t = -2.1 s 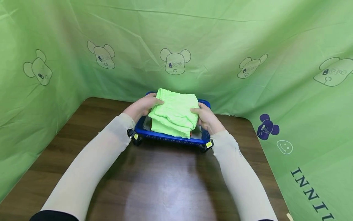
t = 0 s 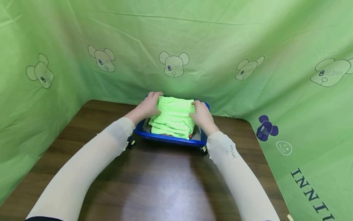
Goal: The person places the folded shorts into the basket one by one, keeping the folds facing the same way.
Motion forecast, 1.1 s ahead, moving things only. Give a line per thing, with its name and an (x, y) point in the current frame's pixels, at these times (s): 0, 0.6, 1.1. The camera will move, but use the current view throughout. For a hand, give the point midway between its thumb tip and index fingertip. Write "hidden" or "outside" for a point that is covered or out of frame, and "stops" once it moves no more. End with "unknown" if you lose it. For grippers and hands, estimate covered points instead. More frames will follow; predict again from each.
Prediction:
left hand: (165, 102) (168, 109) (168, 111)
right hand: (194, 108) (181, 113) (182, 116)

